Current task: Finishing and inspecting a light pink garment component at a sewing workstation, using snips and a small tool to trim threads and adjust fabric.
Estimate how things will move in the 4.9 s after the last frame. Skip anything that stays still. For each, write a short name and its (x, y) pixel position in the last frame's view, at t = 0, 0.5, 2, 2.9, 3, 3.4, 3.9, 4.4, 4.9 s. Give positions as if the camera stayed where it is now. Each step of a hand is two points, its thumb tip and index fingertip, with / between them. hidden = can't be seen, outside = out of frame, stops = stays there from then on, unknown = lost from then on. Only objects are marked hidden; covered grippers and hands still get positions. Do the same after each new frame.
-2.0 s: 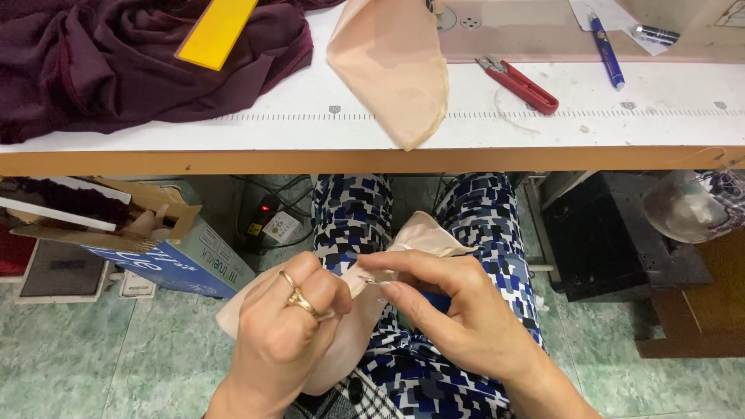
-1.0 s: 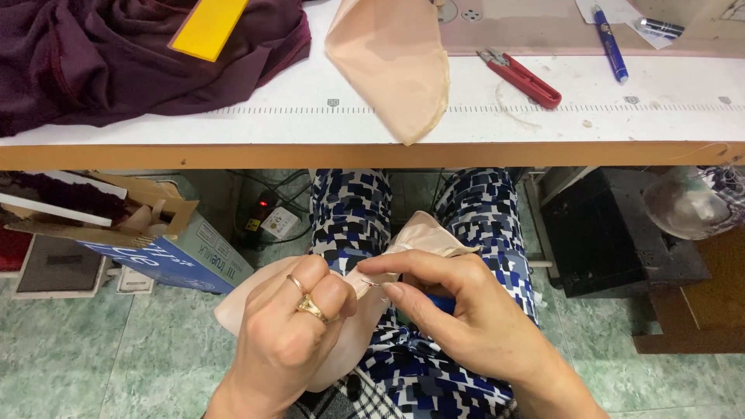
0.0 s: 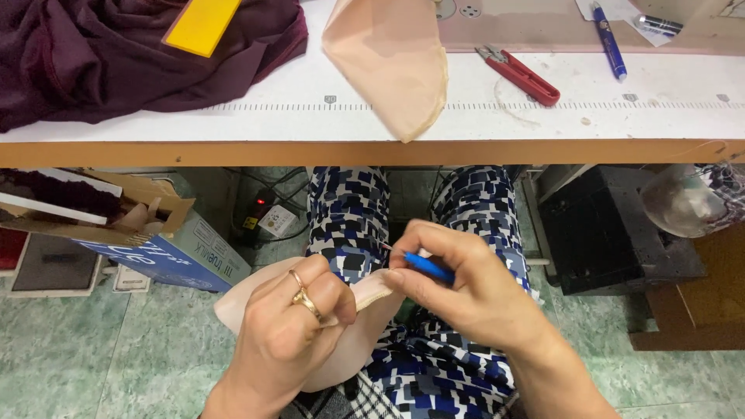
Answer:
light pink gathered sleeve piece: (359, 312) (336, 328) (354, 321) (361, 316) (359, 314) (358, 321) (351, 327) (337, 327) (342, 318)
blue-handled seam ripper: (424, 265) (463, 233) (432, 287) (429, 259) (438, 256) (409, 280) (425, 261) (404, 267) (462, 234)
left hand: (339, 281)/(334, 316) (321, 296)/(292, 316) (350, 261)/(340, 306) (355, 268)/(349, 310) (349, 267)/(354, 299) (355, 268)/(365, 284) (342, 285)/(353, 283) (342, 277)/(349, 282) (345, 260)/(355, 277)
right hand: (385, 273)/(397, 277) (439, 236)/(443, 242) (394, 275)/(371, 255) (389, 262)/(393, 263) (399, 259)/(404, 259) (400, 275)/(393, 274) (399, 264)/(375, 235) (371, 279)/(362, 262) (415, 234)/(412, 241)

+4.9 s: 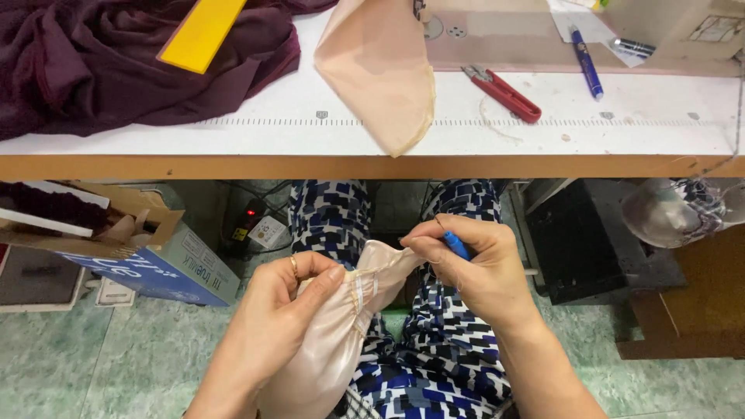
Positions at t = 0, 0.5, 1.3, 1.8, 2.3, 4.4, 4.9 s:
light pink gathered sleeve piece: (338, 326) (343, 327) (370, 323) (393, 310) (365, 274) hidden (382, 266)
blue-handled seam ripper: (454, 242) (418, 289) (432, 284) (529, 251) outside (723, 205) outside
left hand: (341, 268)/(350, 285) (349, 263)/(358, 271) (369, 261)/(379, 267) (384, 259)/(377, 283) (371, 251)/(389, 257) unknown
right hand: (409, 243)/(406, 250) (382, 291)/(373, 265) (390, 291)/(395, 268) (489, 242)/(495, 258) (715, 183)/(725, 196) (741, 218)/outside outside

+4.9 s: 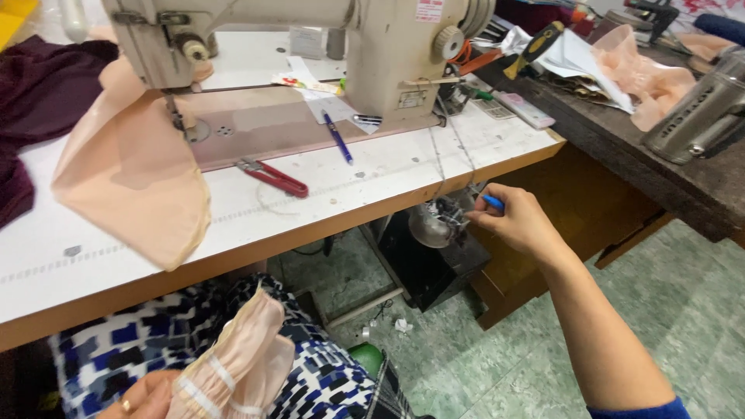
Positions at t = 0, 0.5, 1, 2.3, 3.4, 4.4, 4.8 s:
light pink gathered sleeve piece: (231, 367) (229, 415) outside (233, 394) outside (212, 415) outside
blue-handled seam ripper: (491, 201) (370, 306) (278, 397) (369, 285) (291, 415) (307, 348) (261, 390)
left hand: (155, 388)/(197, 387) (182, 365)/(203, 371) (183, 374)/(194, 384) (204, 360)/(222, 369) (188, 411)/outside (182, 413)/outside (211, 414)/outside
right hand: (465, 214)/(480, 219) (332, 305)/(326, 318) (228, 395)/(219, 387) (327, 301)/(297, 254) (254, 418)/(233, 390) (273, 357)/(252, 349) outside/(197, 418)

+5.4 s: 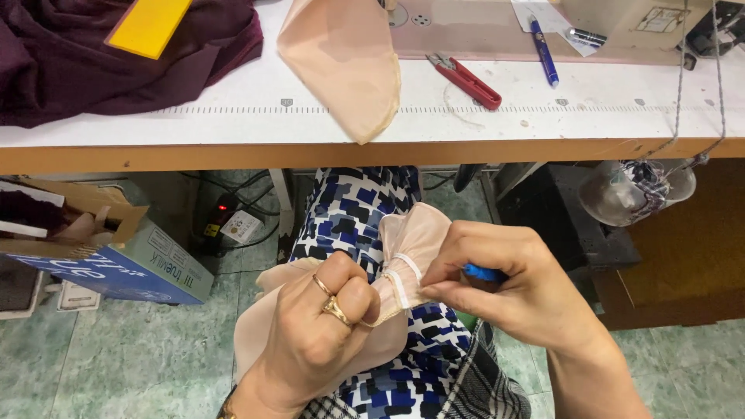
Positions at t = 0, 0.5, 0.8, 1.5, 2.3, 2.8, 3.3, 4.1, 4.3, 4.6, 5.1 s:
light pink gathered sleeve piece: (387, 297) (378, 285) (381, 273) (372, 314) (370, 316) (371, 315) (372, 317) (368, 323) (366, 335) (357, 305) (376, 300)
blue-handled seam ripper: (480, 274) (479, 265) (510, 302) (466, 293) (456, 288) (458, 278) (460, 268) (435, 274) (411, 298) (502, 225) (471, 252)
left hand: (373, 279)/(354, 313) (349, 283)/(346, 318) (365, 269)/(349, 294) (374, 263)/(386, 265) (368, 263)/(385, 270) (369, 264)/(386, 274) (366, 268)/(386, 266) (367, 267)/(380, 273) (361, 271)/(378, 280) (344, 264)/(355, 278) (378, 273)/(371, 266)
right hand: (418, 293)/(427, 292) (476, 259)/(462, 260) (458, 291)/(457, 239) (425, 278)/(400, 246) (417, 269)/(393, 245) (462, 250)/(431, 234) (394, 287)/(417, 258) (415, 278)/(416, 275) (424, 279)/(406, 283) (467, 235)/(461, 212) (426, 254)/(425, 251)

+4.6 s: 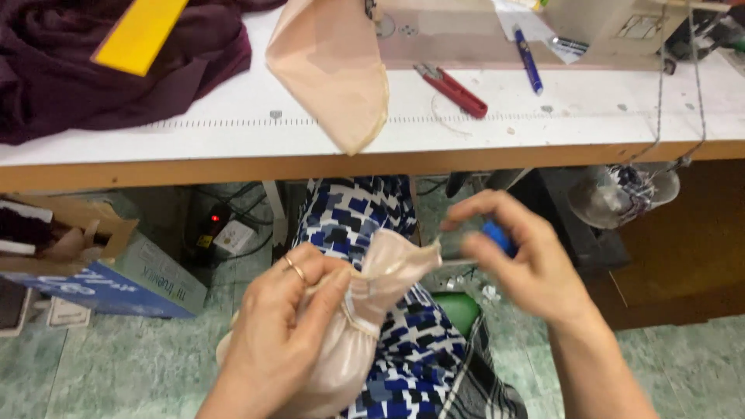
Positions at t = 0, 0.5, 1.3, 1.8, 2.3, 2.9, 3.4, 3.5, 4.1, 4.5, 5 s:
light pink gathered sleeve piece: (355, 320) (374, 314) (334, 263) (335, 263) (336, 264) (337, 263) (337, 262) (337, 263) (344, 265) (350, 264) (350, 263)
blue-handled seam ripper: (497, 236) (467, 265) (451, 316) (449, 311) (444, 319) (464, 284) (502, 257) (486, 267) (420, 306) (439, 280) (489, 261)
left hand: (342, 278)/(353, 292) (376, 287)/(369, 279) (344, 281)/(361, 305) (345, 283)/(359, 309) (342, 283)/(359, 309) (348, 283)/(358, 309) (338, 281)/(351, 312) (344, 276)/(354, 313) (368, 278)/(358, 316) (359, 282)/(354, 319) (337, 279)/(325, 310)
right hand: (463, 248)/(456, 224) (423, 267)/(422, 264) (410, 303)/(393, 274) (409, 296)/(396, 266) (405, 308)/(392, 272) (433, 278)/(423, 263) (460, 251)/(451, 244) (449, 271)/(415, 266) (387, 317)/(373, 295) (410, 289)/(417, 288) (449, 263)/(445, 237)

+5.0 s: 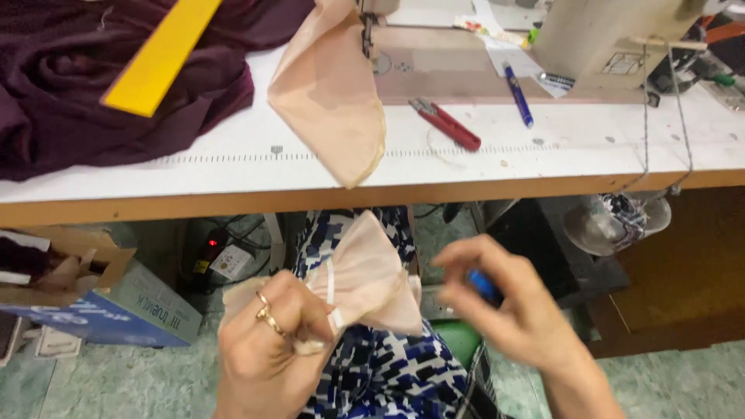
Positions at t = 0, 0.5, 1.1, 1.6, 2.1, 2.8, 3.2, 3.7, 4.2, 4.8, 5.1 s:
light pink gathered sleeve piece: (343, 291) (357, 330) (367, 331) (359, 322) (357, 325) (358, 324) (358, 339) (350, 284) (355, 279) (377, 328) (371, 332)
blue-handled seam ripper: (482, 286) (493, 265) (449, 276) (431, 313) (428, 311) (444, 281) (413, 317) (465, 278) (454, 292) (514, 130) hidden
left hand: (331, 307)/(318, 340) (347, 305)/(354, 290) (362, 297)/(366, 307) (352, 288)/(366, 295) (356, 295)/(371, 290) (350, 290)/(356, 302) (356, 295)/(362, 300) (340, 289)/(345, 285) (347, 301)/(329, 270) (376, 284)/(379, 290) (374, 283)/(371, 275)
right hand: (443, 289)/(438, 262) (450, 260)/(441, 259) (413, 273)/(407, 263) (399, 306)/(378, 276) (393, 297)/(372, 277) (402, 281)/(407, 286) (399, 315)/(388, 307) (428, 276)/(410, 269) (407, 294)/(414, 309) (482, 125)/(475, 129) (447, 110)/(459, 117)

